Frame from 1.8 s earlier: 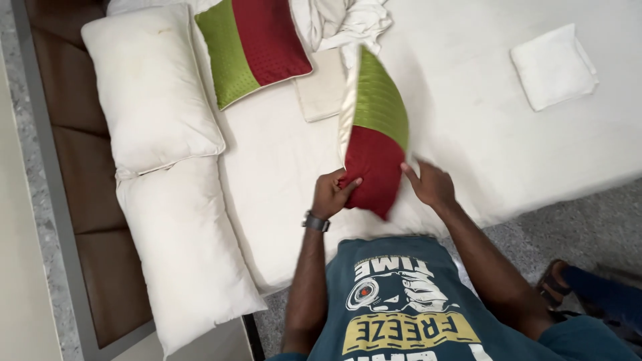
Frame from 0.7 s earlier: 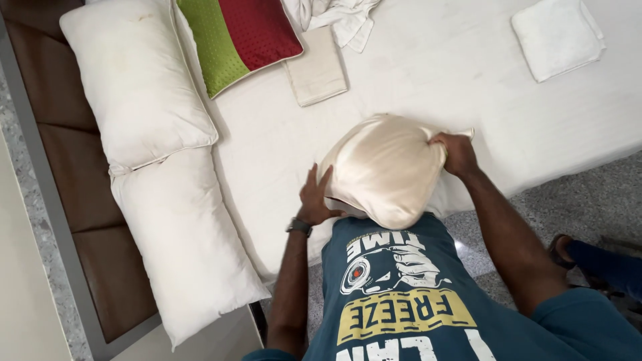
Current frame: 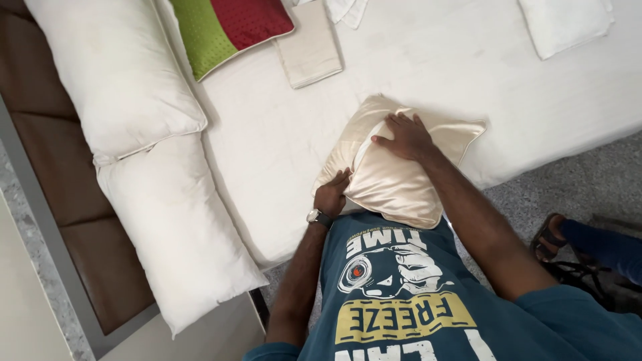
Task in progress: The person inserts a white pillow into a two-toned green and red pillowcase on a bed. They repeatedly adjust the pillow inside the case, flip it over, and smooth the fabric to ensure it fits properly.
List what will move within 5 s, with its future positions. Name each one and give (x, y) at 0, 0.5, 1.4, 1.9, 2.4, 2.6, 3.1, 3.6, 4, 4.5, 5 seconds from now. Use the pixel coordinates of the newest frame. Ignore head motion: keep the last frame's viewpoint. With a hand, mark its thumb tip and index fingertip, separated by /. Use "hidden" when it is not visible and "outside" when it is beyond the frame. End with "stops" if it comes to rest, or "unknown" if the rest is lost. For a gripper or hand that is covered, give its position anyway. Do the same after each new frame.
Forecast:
green and red cushion: (396, 162) (393, 162) (330, 154) (336, 180) (342, 181) (342, 177) (317, 171) (257, 137) (269, 139) (248, 139) (248, 139)
left hand: (341, 195)/(352, 178) (341, 168)/(326, 169) (322, 204)/(324, 188) (313, 175)/(299, 159) (328, 193)/(320, 183) (321, 193)/(299, 190) (281, 191)/(273, 197) (263, 168)/(247, 157) (301, 185)/(266, 165) (345, 198)/(319, 186) (407, 197)/(390, 163)
right hand: (373, 138)/(385, 120) (367, 156)/(379, 135) (355, 184)/(330, 148) (364, 203)/(347, 186) (344, 168)/(357, 141) (355, 160)/(380, 148) (350, 155)/(364, 156) (317, 184)/(316, 151) (355, 192)/(347, 167) (401, 204)/(386, 174) (455, 147)/(459, 115)

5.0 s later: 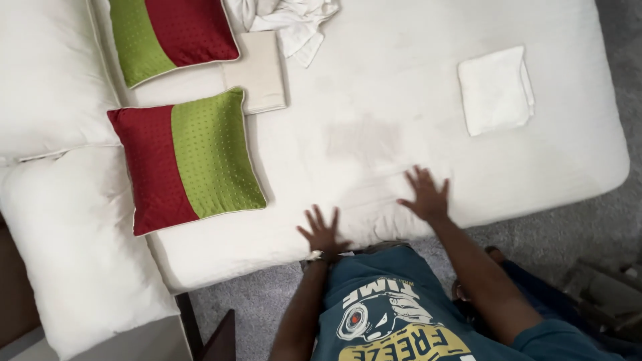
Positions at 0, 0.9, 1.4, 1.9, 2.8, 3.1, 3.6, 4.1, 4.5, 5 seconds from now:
green and red cushion: (186, 160) (199, 173) (272, 120) outside stops
white pillow with tag: (85, 246) (85, 246) (85, 246) (85, 246) (74, 276) (57, 316) (251, 188) (300, 178) (302, 171) (302, 167)
left hand: (350, 243)/(337, 209) (168, 241)/(179, 261) (259, 182)/(252, 174) (311, 114)/(307, 106) (119, 329)/(145, 338) (123, 293)/(113, 299) (230, 284)/(218, 246) (239, 234)/(219, 229) (289, 215)/(254, 174) (297, 209)/(264, 173)
right hand: (398, 201)/(404, 171) (237, 186)/(260, 177) (322, 154)/(329, 140) (386, 60)/(406, 40) (306, 195)/(308, 180) (304, 205)/(307, 192) (391, 152)/(389, 149) (382, 206)/(406, 184) (318, 191)/(324, 147) (315, 188)/(330, 133)

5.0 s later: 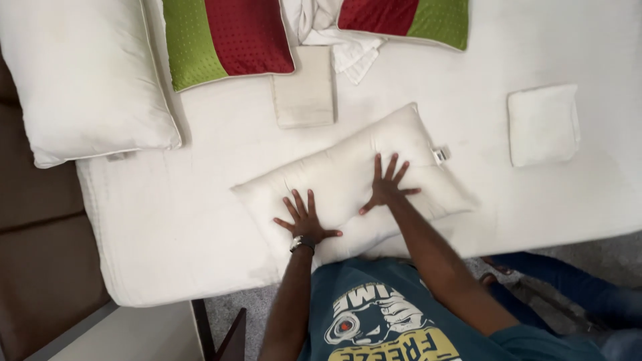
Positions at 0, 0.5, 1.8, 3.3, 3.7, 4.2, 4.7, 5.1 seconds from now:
white pillow with tag: (351, 191) (355, 182) (349, 189) (353, 230) stops
white striped pillowcase: (304, 88) (304, 88) (360, 155) (322, 175) (336, 171) (347, 176) (416, 260) (429, 357)
left hand: (341, 232)/(310, 190) (337, 214)/(313, 187) (362, 190)/(357, 179) (261, 181)/(239, 172) (315, 184)/(286, 174) (256, 160)/(257, 158) (226, 248)/(233, 239) (190, 349)/(190, 320)
right hand: (360, 210)/(380, 155) (359, 207)/(382, 155) (365, 188)/(382, 147) (397, 172)/(401, 156) (388, 193)/(395, 180) (445, 169)/(438, 170) (585, 244)/(604, 241) (570, 293)/outside

